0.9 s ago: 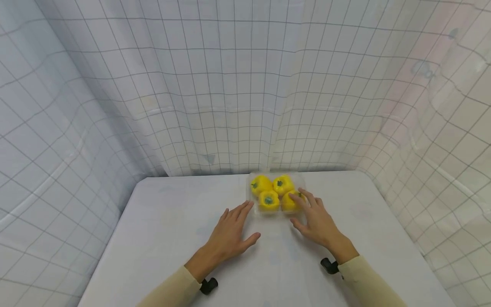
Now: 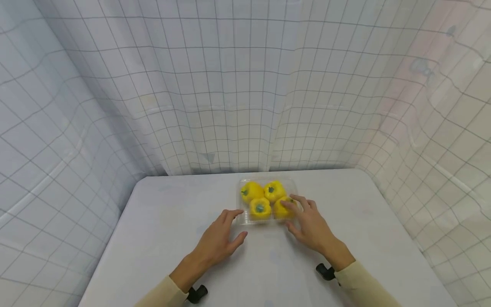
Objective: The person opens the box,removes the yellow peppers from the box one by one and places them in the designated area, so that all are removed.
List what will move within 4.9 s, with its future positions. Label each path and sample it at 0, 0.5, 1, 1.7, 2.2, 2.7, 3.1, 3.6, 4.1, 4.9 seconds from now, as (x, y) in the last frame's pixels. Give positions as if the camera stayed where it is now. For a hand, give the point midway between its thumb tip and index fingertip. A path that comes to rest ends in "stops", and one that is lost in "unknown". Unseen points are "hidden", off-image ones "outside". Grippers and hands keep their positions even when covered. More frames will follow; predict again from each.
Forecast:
clear plastic clamshell box: (268, 202) (266, 208) (265, 214) (266, 222) stops
small yellow bell pepper: (275, 191) (273, 196) (272, 202) (272, 209) stops
large yellow bell pepper: (285, 208) (284, 214) (283, 220) (285, 229) stops
left hand: (237, 221) (232, 223) (229, 228) (225, 232) (225, 234) stops
right hand: (276, 213) (274, 219) (273, 226) (273, 235) (253, 237) (230, 239) (228, 243) stops

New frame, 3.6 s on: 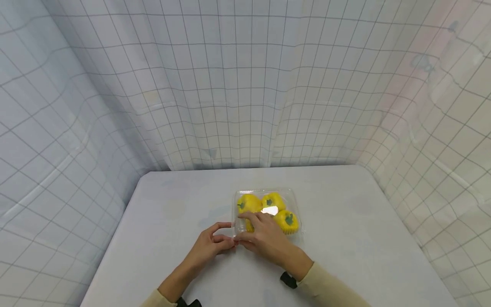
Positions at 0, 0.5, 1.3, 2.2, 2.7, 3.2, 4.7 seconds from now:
right hand: (230, 241) (231, 238) (232, 239) (244, 230) (261, 224) (277, 223) (291, 192)

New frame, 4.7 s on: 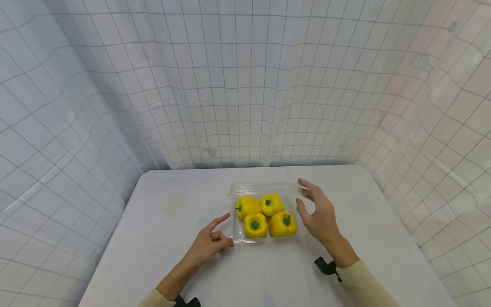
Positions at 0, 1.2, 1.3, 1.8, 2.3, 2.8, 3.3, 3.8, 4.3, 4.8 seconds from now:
left hand: (224, 226) (223, 228) (223, 228) (223, 227) (223, 227) (228, 223) (232, 220) stops
right hand: (291, 191) (281, 188) (281, 189) (279, 191) (278, 191) (267, 195) (258, 204) stops

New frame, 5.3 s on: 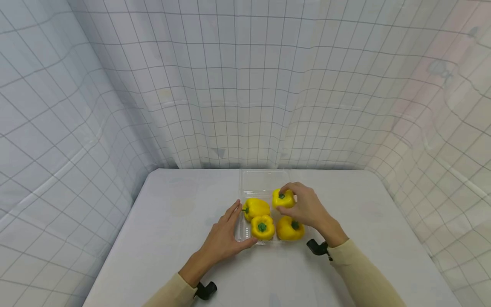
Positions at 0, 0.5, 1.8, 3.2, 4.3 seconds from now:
small yellow bell pepper: (284, 200) (289, 195) (304, 190) (317, 196) (315, 203)
right hand: (271, 202) (277, 196) (294, 187) (308, 189) (305, 197)

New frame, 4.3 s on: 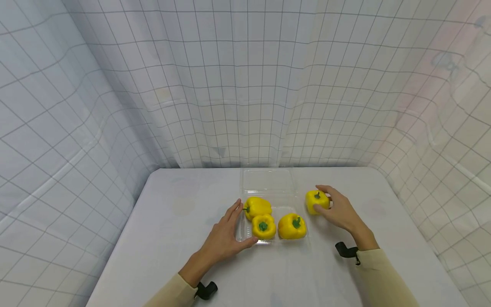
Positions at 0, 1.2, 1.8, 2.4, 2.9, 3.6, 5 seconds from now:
right hand: (306, 196) (308, 194) (305, 197) (299, 202) (294, 208) (283, 216) (277, 224)

